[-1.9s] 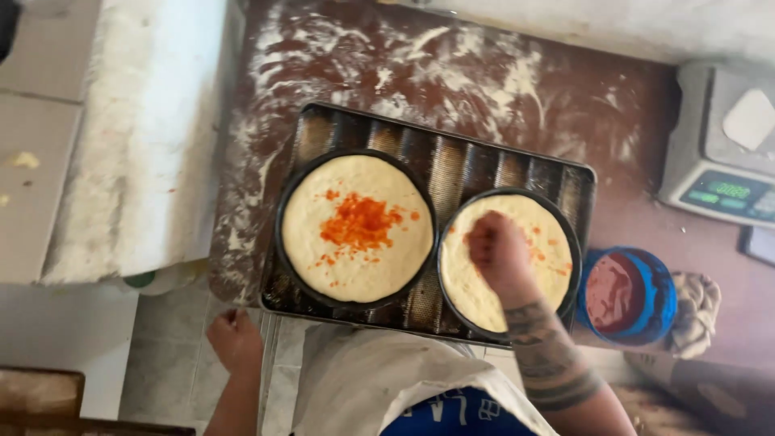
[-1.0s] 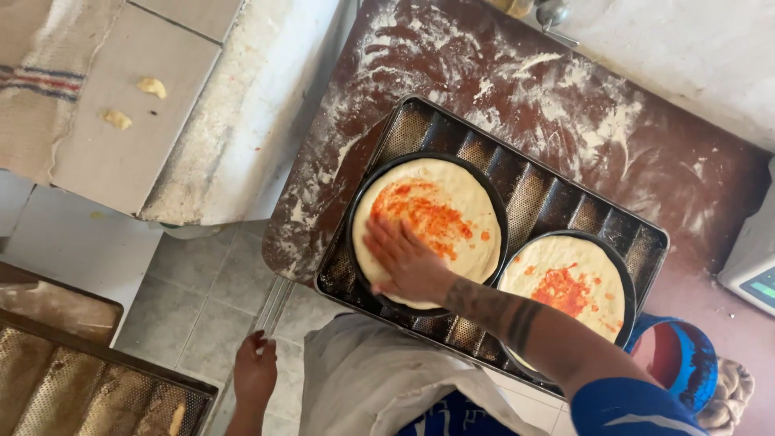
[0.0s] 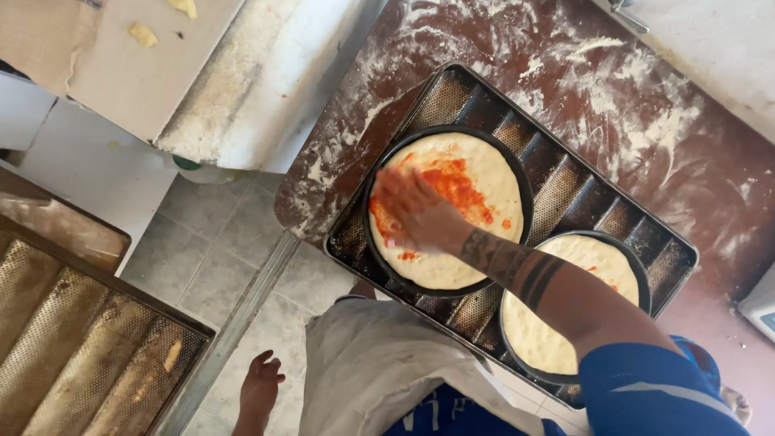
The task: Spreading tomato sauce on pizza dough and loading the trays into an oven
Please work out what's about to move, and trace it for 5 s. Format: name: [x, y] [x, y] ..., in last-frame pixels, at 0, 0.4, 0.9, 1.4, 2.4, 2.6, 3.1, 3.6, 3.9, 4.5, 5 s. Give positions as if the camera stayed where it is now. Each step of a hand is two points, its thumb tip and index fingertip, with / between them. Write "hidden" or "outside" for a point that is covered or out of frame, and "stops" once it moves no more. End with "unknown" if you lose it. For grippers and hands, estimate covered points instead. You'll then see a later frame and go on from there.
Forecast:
left hand: [275, 362]/[274, 352] [281, 370]/[281, 361] [270, 343]/[270, 332] [270, 328]/[269, 320] [276, 307]/[275, 298] [279, 312]/[279, 307] [284, 309]/[284, 300] [299, 368]/[294, 356] [323, 415]/[318, 405] [333, 400]/[326, 390] [305, 380]/[302, 371]
right hand: [381, 239]/[372, 186] [429, 274]/[409, 222] [464, 324]/[435, 270] [432, 201]/[459, 157] [449, 251]/[492, 216] [416, 243]/[449, 198] [447, 292]/[479, 248] [469, 312]/[448, 256] [458, 277]/[440, 227] [448, 321]/[411, 272] [473, 290]/[477, 227]

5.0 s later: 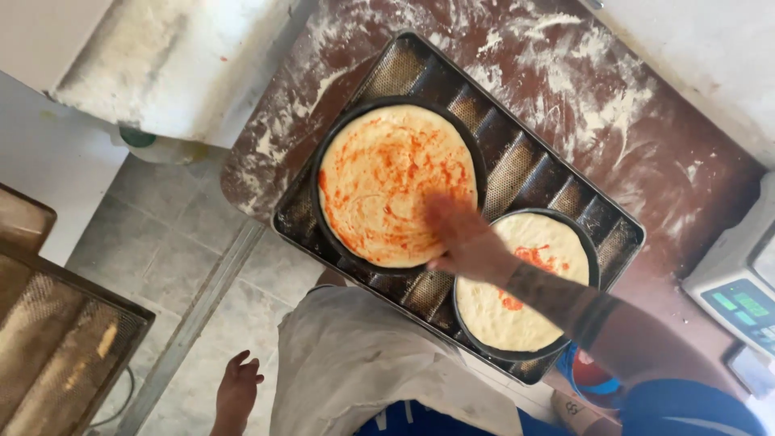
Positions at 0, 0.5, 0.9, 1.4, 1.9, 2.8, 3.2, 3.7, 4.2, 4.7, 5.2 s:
left hand: [253, 362]/[251, 354] [224, 318]/[223, 309] [240, 302]/[232, 298] [295, 302]/[289, 293] [301, 358]/[292, 346] [320, 368]/[311, 354] [340, 328]/[331, 316] [319, 307]/[310, 301] [284, 289]/[278, 285] [274, 284]/[269, 282] [271, 293]/[275, 283]
right hand: [420, 266]/[424, 201] [369, 173]/[381, 119] [453, 277]/[495, 251] [485, 252]/[523, 224] [491, 275]/[520, 235] [605, 351]/[610, 335] [609, 343]/[597, 352] [591, 308]/[584, 296] [541, 260]/[579, 252] [541, 226]/[582, 231] [533, 275]/[573, 266]

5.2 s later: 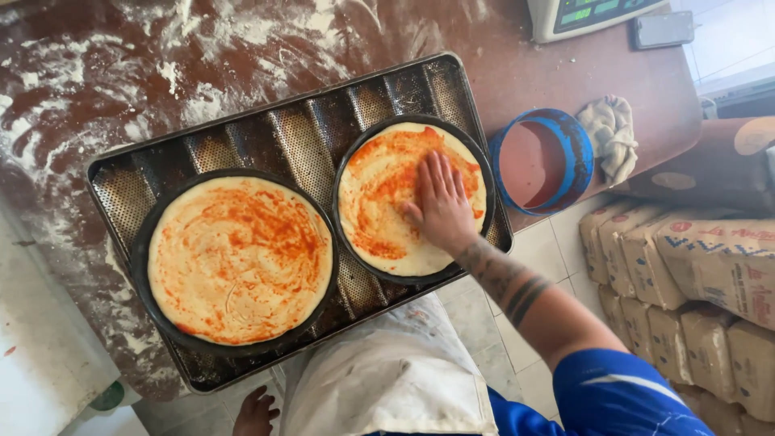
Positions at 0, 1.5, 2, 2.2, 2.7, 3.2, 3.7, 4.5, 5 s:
left hand: [279, 407]/[277, 395] [440, 392]/[430, 386] [476, 422]/[464, 415] [480, 417]/[470, 410] [481, 414]/[469, 407] [489, 415]/[478, 408] [491, 414]/[481, 406] [476, 412]/[465, 405] [402, 412]/[392, 406]
right hand: [403, 203]/[423, 160] [481, 228]/[455, 189] [457, 248]/[413, 223] [476, 286]/[422, 269] [445, 271]/[390, 256] [444, 275]/[385, 260] [454, 253]/[403, 244] [439, 302]/[385, 271] [466, 219]/[442, 210]

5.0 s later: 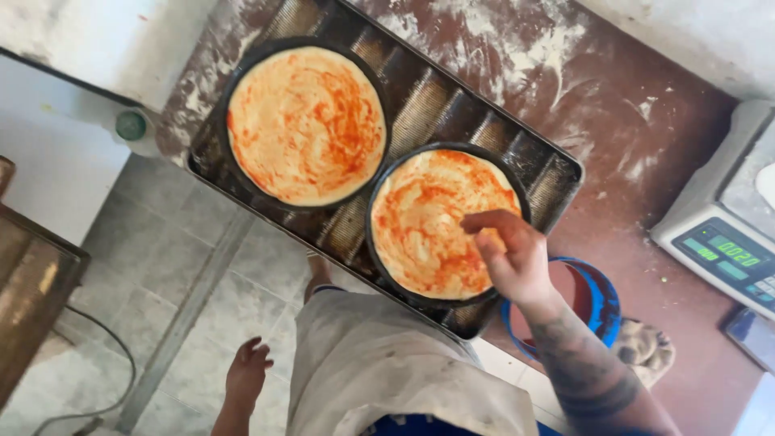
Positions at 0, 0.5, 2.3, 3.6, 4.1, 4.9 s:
dark ridged baking tray with two pizza pans: [383, 163] [390, 169] [108, 279] hidden hidden hidden
left hand: [263, 347]/[262, 338] [180, 139]/[179, 143] outside unknown
right hand: [470, 237]/[460, 221] [478, 281]/[488, 285] [257, 296]/[284, 305] [459, 261]/[460, 250] [571, 275]/[576, 283] [551, 280]/[551, 290]

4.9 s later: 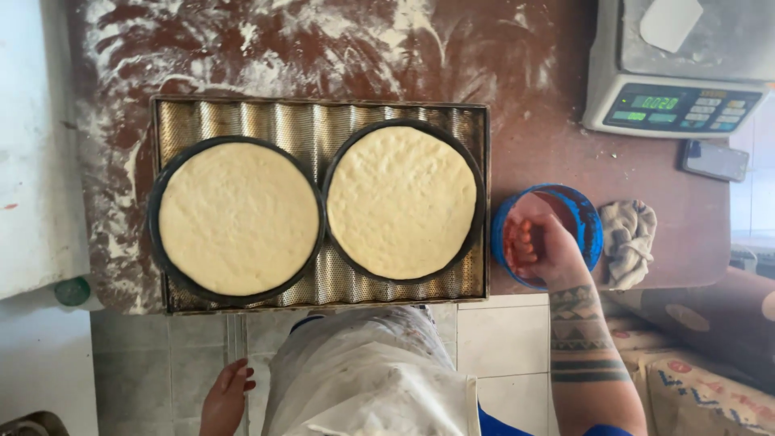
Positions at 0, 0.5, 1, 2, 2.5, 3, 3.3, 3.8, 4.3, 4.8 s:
left hand: [239, 367]/[246, 363] [216, 384]/[228, 377] [193, 375]/[206, 369] [177, 372]/[193, 367] [199, 359]/[208, 360] [253, 354]/[258, 353] [260, 360]/[265, 356] [234, 362]/[243, 354] [185, 381]/[199, 373] [181, 379]/[197, 373]
right hand: [525, 222]/[530, 231] [402, 179]/[404, 186] [307, 166]/[310, 177] [163, 215]/[182, 231] [338, 196]/[317, 201] [537, 218]/[532, 217] [531, 223]/[533, 227] [404, 197]/[411, 206] [216, 184]/[219, 198] [179, 205]/[180, 221]

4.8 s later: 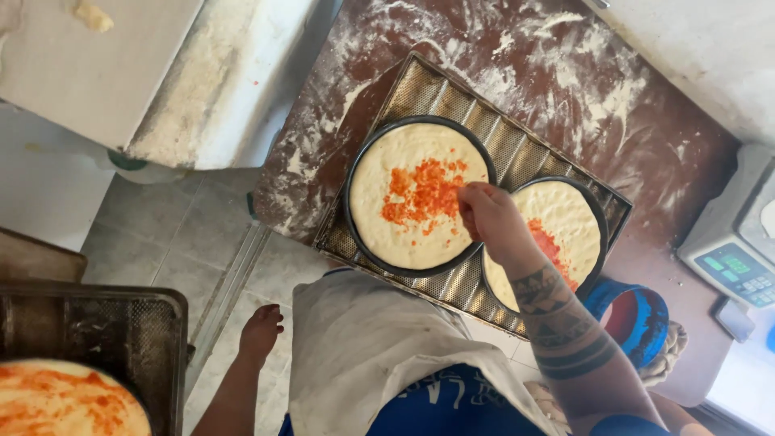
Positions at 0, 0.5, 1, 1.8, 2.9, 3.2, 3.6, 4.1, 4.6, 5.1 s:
left hand: [276, 311]/[280, 309] [284, 288]/[285, 286] [307, 285]/[307, 282] [272, 361]/[277, 357] [283, 359]/[288, 351] [287, 360]/[291, 353] [288, 359]/[292, 350] [282, 349]/[286, 340] [275, 339]/[280, 333] [279, 334]/[282, 328]
right hand: [464, 192]/[474, 211] [577, 239]/[573, 259] [573, 254]/[569, 259] [396, 172]/[433, 145] [410, 258]/[392, 208] [362, 246]/[344, 190] [437, 281]/[407, 236] [413, 191]/[431, 148] [422, 184]/[450, 147] [382, 213]/[403, 168]

